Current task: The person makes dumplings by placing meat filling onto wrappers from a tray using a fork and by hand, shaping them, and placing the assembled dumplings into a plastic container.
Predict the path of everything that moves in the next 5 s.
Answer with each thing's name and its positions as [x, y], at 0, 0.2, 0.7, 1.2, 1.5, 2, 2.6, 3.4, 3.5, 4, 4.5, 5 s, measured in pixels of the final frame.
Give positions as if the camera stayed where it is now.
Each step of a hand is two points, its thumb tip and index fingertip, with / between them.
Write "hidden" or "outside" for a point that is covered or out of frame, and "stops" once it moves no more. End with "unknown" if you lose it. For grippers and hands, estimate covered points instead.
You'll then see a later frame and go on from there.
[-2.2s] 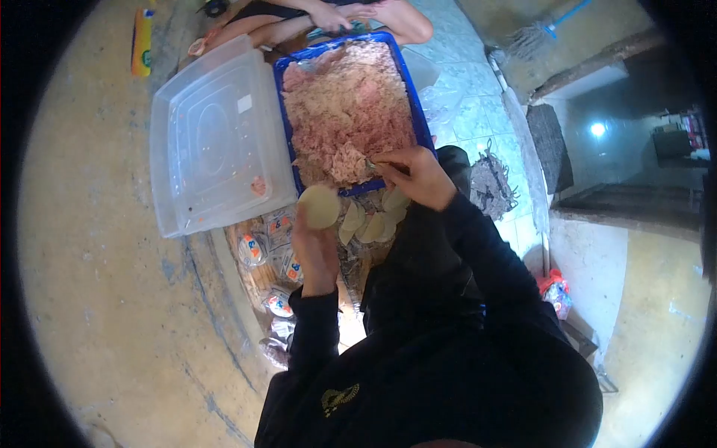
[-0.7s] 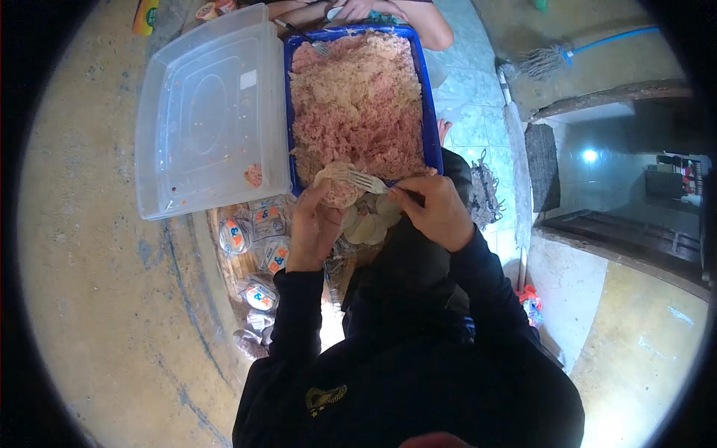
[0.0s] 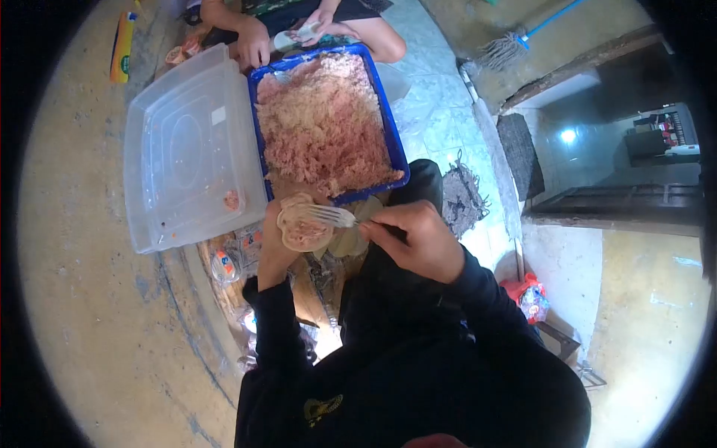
metal fork: [347, 220] [373, 207] [341, 226] [345, 228] [348, 230] [346, 222] [359, 219] [333, 227] [336, 229] [350, 231] [331, 245] [332, 242]
round dumpling wrapper: [305, 225] [278, 228] [311, 227] [281, 211] [306, 231] [317, 217] [302, 222] [309, 221] [311, 223] [312, 230] [318, 236] [305, 237]
left hand: [333, 226]/[320, 207] [310, 226]/[300, 201] [347, 232]/[327, 214] [324, 215]/[310, 186] [351, 239]/[333, 175] [370, 227]/[330, 190] [337, 228]/[331, 200] [332, 228]/[324, 205] [328, 222]/[319, 203] [341, 235]/[324, 227] [343, 241]/[321, 228] [346, 246]/[333, 214]
right hand: [368, 231]/[370, 231] [379, 218]/[381, 222] [360, 233]/[358, 236] [379, 221]/[377, 219] [371, 230]/[367, 226] [364, 235]/[363, 228] [379, 220]/[371, 203] [371, 240]/[348, 221] [365, 235]/[345, 218] [382, 239]/[367, 227] [370, 247]/[346, 236] [377, 244]/[349, 235]

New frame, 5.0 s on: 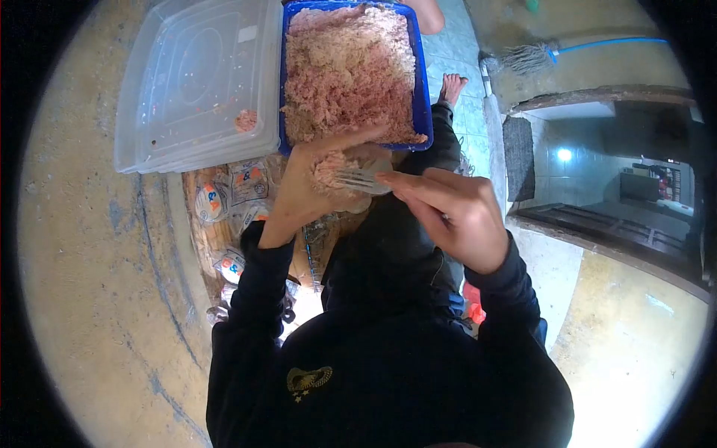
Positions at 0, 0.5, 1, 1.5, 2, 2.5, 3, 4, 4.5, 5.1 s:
metal fork: [372, 183] [393, 177] [388, 182] [414, 167] [384, 182] [402, 163] [420, 143] [399, 160] [471, 143] [462, 184]
round dumpling wrapper: [334, 172] [352, 167] [346, 169] [354, 173] [356, 176] [311, 168] [346, 140] [352, 160] [366, 148] [237, 79]
left hand: [380, 192]/[372, 154] [384, 183]/[383, 152] [370, 181]/[360, 164] [389, 187]/[367, 176] [392, 181]/[392, 151] [343, 176]/[337, 170] [381, 149]/[372, 132] [387, 167]/[374, 156] [406, 167]/[393, 102] [237, 106]/[244, 53]
right hand: [420, 195]/[396, 177] [426, 199]/[412, 177] [421, 200]/[409, 177] [443, 186]/[428, 168] [411, 193]/[401, 179] [382, 95]/[389, 95] [437, 148]/[429, 127] [426, 177]/[415, 160] [491, 167]/[484, 144] [475, 202]/[474, 185]

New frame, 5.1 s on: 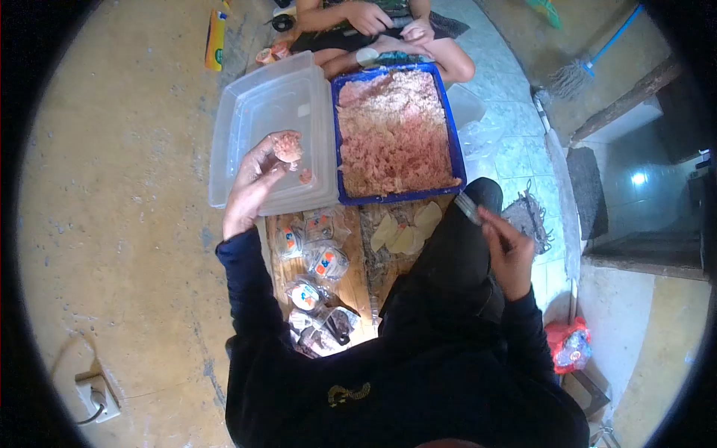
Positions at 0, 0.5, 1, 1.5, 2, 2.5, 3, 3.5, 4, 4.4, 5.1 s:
metal fork: [472, 212] [467, 236] [425, 196] [419, 187] [412, 178] [405, 169] [416, 171] [400, 196] [410, 170] [406, 168] [400, 164]
round dumpling wrapper: [288, 149] [301, 162] stops
round dumpling wrapper: [383, 232] [383, 232] [383, 232] [376, 231] [369, 229] [370, 205] [364, 205] [385, 181] [343, 197] [341, 209] [361, 177]
left hand: [288, 166]/[288, 133] [297, 175]/[314, 159] [312, 200]/[314, 183] [382, 242]/[385, 229] [352, 228]/[359, 222] [367, 212]/[367, 204] [346, 202]/[351, 196] [364, 183]/[374, 175] [334, 199]/[339, 192] [334, 214]/[334, 197] [352, 173]/[360, 169]
right hand: [486, 227]/[483, 211] [480, 246]/[477, 234] [438, 202]/[440, 202] [401, 180]/[409, 183] [382, 184]/[388, 182] [413, 172]/[404, 162] [427, 182]/[420, 169] [413, 209]/[406, 200] [422, 177]/[422, 173] [405, 168]/[403, 163] [420, 180]/[408, 162]

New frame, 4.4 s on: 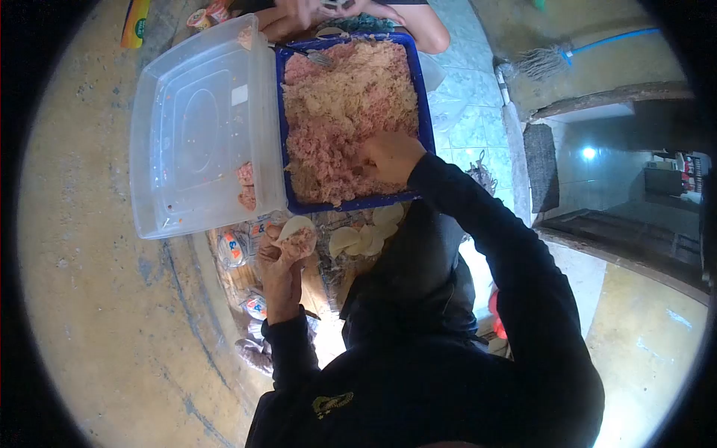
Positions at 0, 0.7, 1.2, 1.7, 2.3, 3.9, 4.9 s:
metal fork: [379, 186] [374, 187] [371, 213] [362, 208] [454, 208] [396, 249] [390, 247]
round dumpling wrapper: [297, 239] [319, 191] [333, 209] [333, 198] [330, 197] [345, 215] [350, 253]
left hand: [289, 246]/[285, 218] [307, 188]/[315, 175] [343, 206]/[351, 189] [331, 196]/[332, 175] [326, 187]/[331, 171] [370, 224]/[358, 199] [388, 277]/[396, 237]
right hand: [369, 169]/[366, 160] [399, 208]/[386, 186] [403, 236]/[383, 213] [384, 233]/[377, 211] [461, 219]/[463, 216] [418, 258]/[418, 257] [403, 260]/[401, 255]

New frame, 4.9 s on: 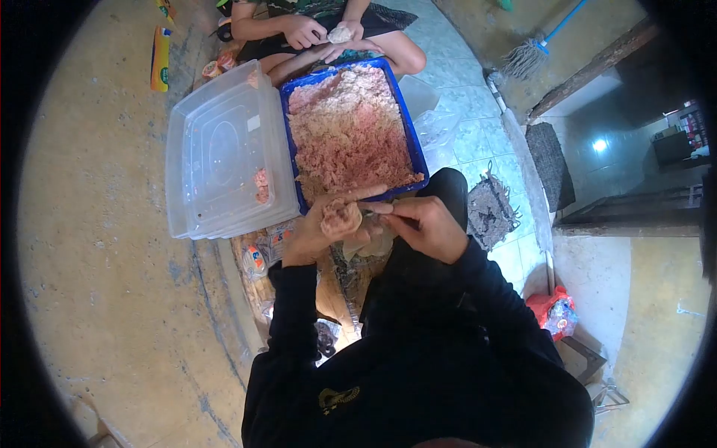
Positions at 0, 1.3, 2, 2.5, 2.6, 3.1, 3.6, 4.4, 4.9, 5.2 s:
metal fork: [375, 212] [366, 207] [378, 178] [424, 186] [399, 207] [380, 201] [369, 200] [371, 205] [378, 204] [382, 195]
round dumpling wrapper: [341, 217] [328, 202] [350, 205] [341, 197] [350, 198] [345, 203] [354, 208] [333, 211] [346, 205] [350, 198]
left hand: [372, 231]/[378, 200] [363, 218]/[364, 190] [367, 211]/[355, 183] [364, 204]/[356, 185] [369, 207]/[359, 184] [370, 210]/[358, 194] [383, 222]/[370, 203] [360, 192]/[346, 190] [363, 195]/[357, 180] [367, 193]/[360, 174]
right hand: [388, 222]/[386, 218] [383, 225]/[382, 223] [395, 191]/[389, 202] [444, 199]/[442, 191] [422, 217]/[420, 207] [399, 209]/[402, 202] [386, 203]/[397, 205] [396, 210]/[394, 214] [395, 211]/[398, 213] [398, 203]/[399, 204]

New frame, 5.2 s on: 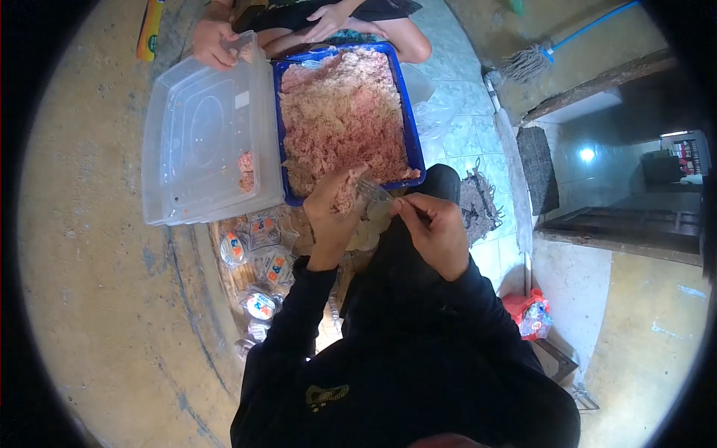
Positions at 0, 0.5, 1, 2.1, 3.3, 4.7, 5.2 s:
metal fork: [382, 195] [380, 194] [376, 188] [377, 212] [368, 208] [363, 178] [368, 208]
round dumpling wrapper: [345, 194] [336, 188] [347, 186] [350, 198] [337, 194] [304, 192] [325, 203]
left hand: [364, 189]/[360, 169] [358, 183]/[350, 160] [353, 181]/[360, 155] [370, 211]/[364, 201] [373, 199]/[348, 198] [318, 193]/[314, 184] [363, 221]/[346, 202]
right hand: [399, 205]/[399, 206] [397, 201]/[392, 204] [396, 198]/[383, 213] [404, 225]/[407, 220] [400, 224]/[411, 224] [378, 177]/[388, 179] [400, 213]/[406, 211]

